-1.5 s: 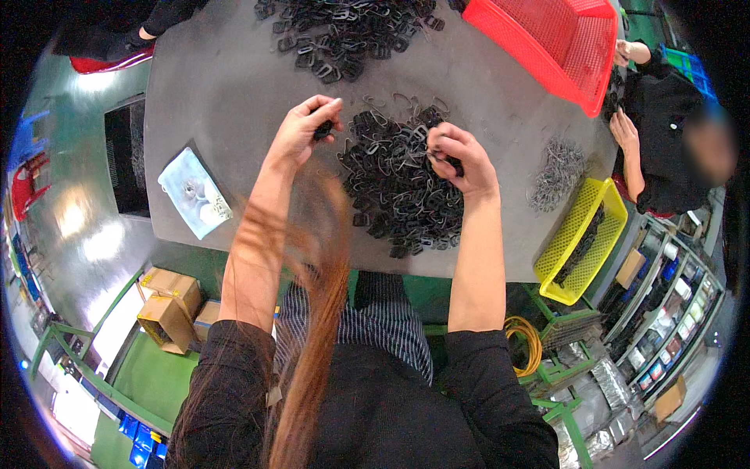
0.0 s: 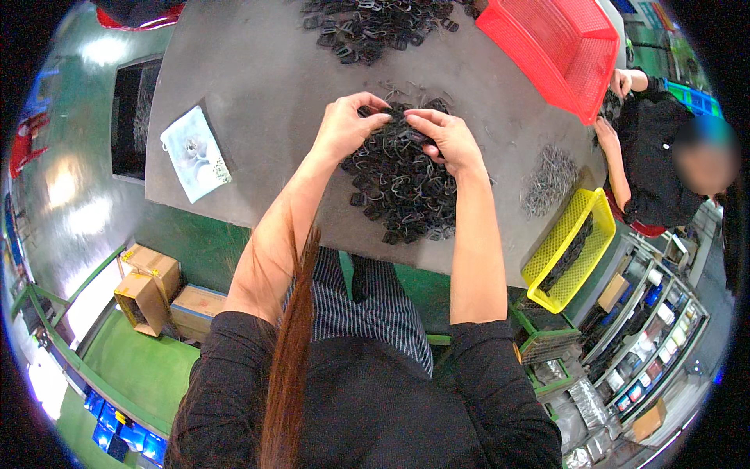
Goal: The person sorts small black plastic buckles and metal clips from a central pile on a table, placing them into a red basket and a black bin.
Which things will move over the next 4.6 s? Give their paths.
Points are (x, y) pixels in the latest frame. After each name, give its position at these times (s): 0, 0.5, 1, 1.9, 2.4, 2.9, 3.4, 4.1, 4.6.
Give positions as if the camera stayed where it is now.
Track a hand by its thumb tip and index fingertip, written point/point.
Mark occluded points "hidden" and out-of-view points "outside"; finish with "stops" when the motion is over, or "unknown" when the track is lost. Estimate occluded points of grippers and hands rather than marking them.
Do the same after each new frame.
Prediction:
red plastic basket: (553, 49) (553, 49) (553, 49) (553, 49) (553, 49) (553, 49) (553, 49) (553, 49) (510, 42)
handful of black buckles: (367, 113) (343, 132) (332, 112) (313, 77) (302, 69) (299, 54) (310, 54) (321, 73) (383, 55)
handful of black buckles: (427, 138) (442, 157) hidden hidden hidden hidden hidden hidden hidden
left hand: (387, 115)/(383, 105) (362, 108)/(367, 111) (366, 106)/(385, 98) (309, 42)/(317, 48) (299, 34)/(307, 39) (296, 21)/(304, 25) (310, 21)/(318, 25) (320, 36)/(329, 43) (380, 14)/(393, 23)
right hand: (412, 117)/(408, 118) (447, 131)/(437, 123) (364, 130)/(369, 114) outside outside outside (413, 25)/(453, 25) (500, 72)/(532, 55) (471, 97)/(472, 87)

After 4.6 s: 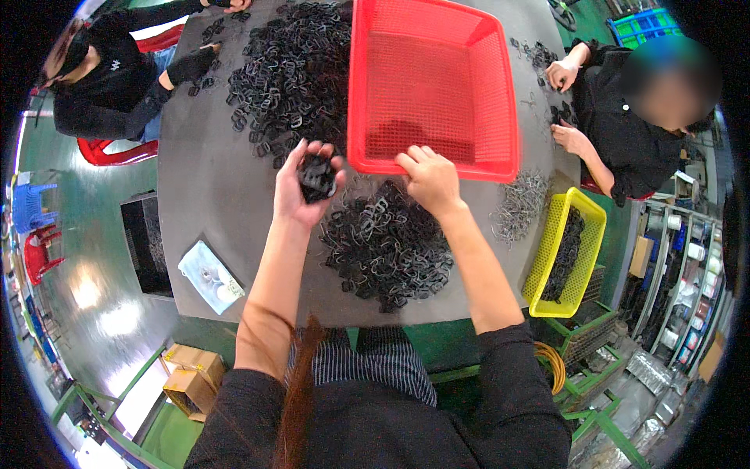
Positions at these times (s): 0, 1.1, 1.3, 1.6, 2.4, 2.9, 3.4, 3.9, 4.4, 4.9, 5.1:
red plastic basket: (431, 91) (422, 129) stops
handful of black buckles: (315, 177) (403, 133) stops
handful of black buckles: hidden hidden hidden (322, 231) (315, 235) (349, 215) (353, 218) (311, 217) (301, 230) (310, 245) (300, 244)
left hand: (300, 142)/(312, 148) (353, 220)/(349, 208) (347, 223)/(345, 219) (321, 214)/(327, 213) (337, 236)/(331, 239) (356, 195)/(349, 201) (372, 222)/(369, 213) (326, 211)/(318, 210) (322, 227)/(313, 226) (318, 241)/(319, 239) (298, 226)/(303, 230)
right hand: (407, 171)/(404, 162) (374, 235)/(374, 220) (387, 231)/(392, 219) (400, 234)/(398, 224) (419, 225)/(424, 221) (401, 205)/(414, 201) (416, 207)/(412, 201) (393, 202)/(402, 200) (360, 210)/(371, 200) (384, 217)/(389, 219) (390, 206)/(401, 203)

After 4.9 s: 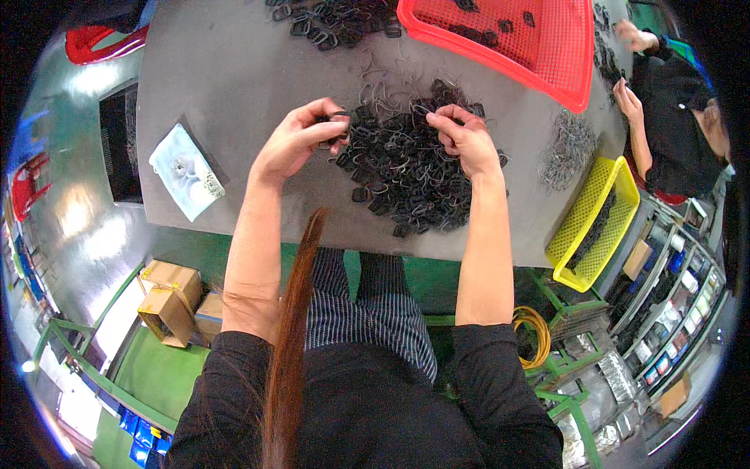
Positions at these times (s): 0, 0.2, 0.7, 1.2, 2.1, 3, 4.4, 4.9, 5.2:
handful of black buckles: (328, 129) (313, 126) (334, 121) (306, 139) (301, 128) hidden hidden hidden hidden
handful of black buckles: hidden hidden hidden hidden hidden hidden hidden (408, 109) (422, 94)
handful of black buckles: hidden hidden hidden hidden hidden hidden hidden (479, 134) (487, 155)
left hand: (341, 123)/(341, 123) (316, 101)/(321, 108) (359, 118)/(350, 117) (330, 123)/(326, 129) (324, 105)/(318, 112) (395, 109)/(388, 102) (367, 129)/(375, 112) (421, 114)/(413, 102) (440, 84)/(438, 79)
right hand: (430, 116)/(434, 121) (436, 107)/(449, 109) (420, 93)/(440, 93) (398, 116)/(404, 110) (365, 131)/(377, 123) (461, 111)/(465, 105) (503, 163)/(503, 156) (469, 132)/(476, 130) (485, 160)/(481, 166)

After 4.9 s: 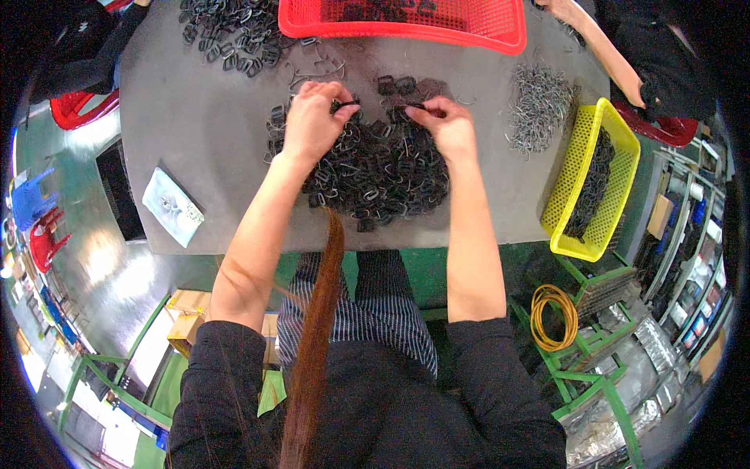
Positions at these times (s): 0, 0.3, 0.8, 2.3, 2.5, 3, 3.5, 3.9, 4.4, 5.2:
handful of black buckles: (340, 107) (346, 89) (352, 104) (333, 105) (330, 106) (326, 114) hidden hidden hidden hidden
handful of black buckles: (424, 110) (436, 130) (453, 127) (432, 125) (450, 125) (451, 144) (439, 127) hidden hidden hidden
left hand: (353, 108)/(343, 98) (358, 73)/(360, 69) (355, 94)/(357, 86) (360, 104)/(350, 113) (357, 104)/(347, 112) (340, 92)/(347, 94) (378, 131)/(369, 120) (399, 141)/(379, 117) (386, 138)/(386, 128) (371, 74)/(361, 68)
right hand: (411, 111)/(422, 108) (434, 136)/(434, 143) (440, 102)/(439, 102) (414, 128)/(425, 121) (423, 125)/(428, 123) (434, 118)/(431, 120) (421, 128)/(429, 124) outside (425, 135)/(438, 122) (419, 108)/(423, 108)

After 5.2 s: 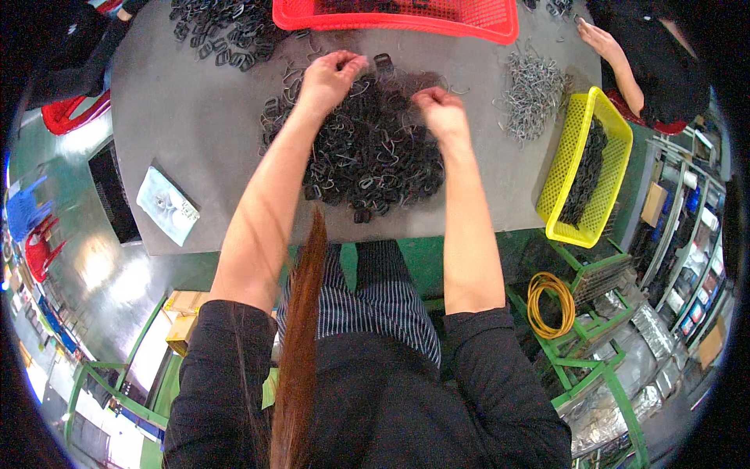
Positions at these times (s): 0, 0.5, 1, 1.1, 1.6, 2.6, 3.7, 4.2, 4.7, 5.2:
handful of black buckles: hidden hidden hidden hidden (359, 79) (451, 122) (402, 121) (452, 107) hidden hidden
left hand: (368, 66)/(358, 60) (354, 55)/(355, 61) (346, 84)/(332, 80) (357, 88)/(340, 82) (335, 95)/(324, 98) (387, 103)/(378, 88) (387, 99)/(366, 88) (369, 59)/(355, 64) (428, 100)/(424, 81) (400, 98)/(392, 91)
right hand: (415, 99)/(419, 99) (414, 113)/(422, 111) (393, 94)/(405, 89) (392, 91)/(403, 86) (360, 80)/(368, 73) (451, 112)/(449, 110) (385, 122)/(402, 120) (429, 67)/(427, 73) (473, 113)/(491, 98) (469, 137)/(473, 128)

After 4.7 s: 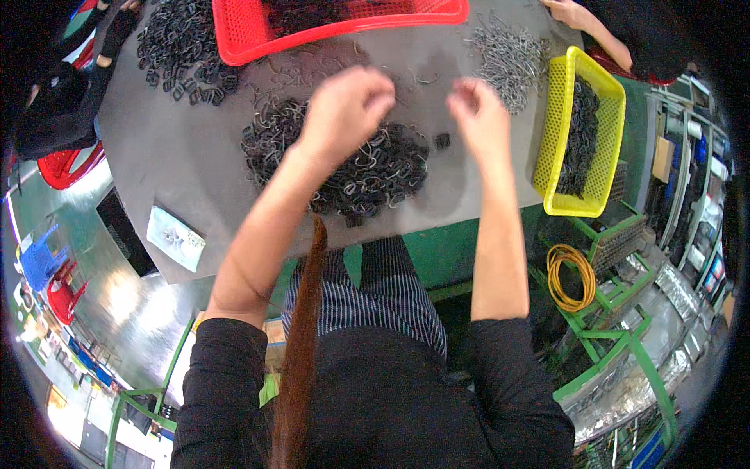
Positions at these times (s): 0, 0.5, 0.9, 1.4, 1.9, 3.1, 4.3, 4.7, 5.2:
handful of black buckles: hidden (368, 101) (397, 101) (430, 102) (446, 76) (348, 105) (327, 127) (348, 130) (334, 127)
handful of black buckles: hidden (451, 131) (434, 156) (450, 151) (461, 169) (427, 119) (403, 99) (443, 129) (430, 133)
left hand: (391, 98)/(384, 79) (369, 100)/(361, 93) (427, 109)/(421, 105) (437, 103)/(431, 93) (454, 83)/(446, 79) (367, 110)/(360, 110) (352, 106)/(347, 105) (356, 118)/(346, 70) (338, 115)/(346, 104)
right hand: (444, 101)/(461, 81) (449, 124)/(453, 114) (422, 151)/(433, 157) (447, 152)/(448, 153) (456, 164)/(453, 162) (413, 118)/(422, 116) (398, 106)/(407, 99) (443, 112)/(431, 102) (410, 126)/(408, 120)

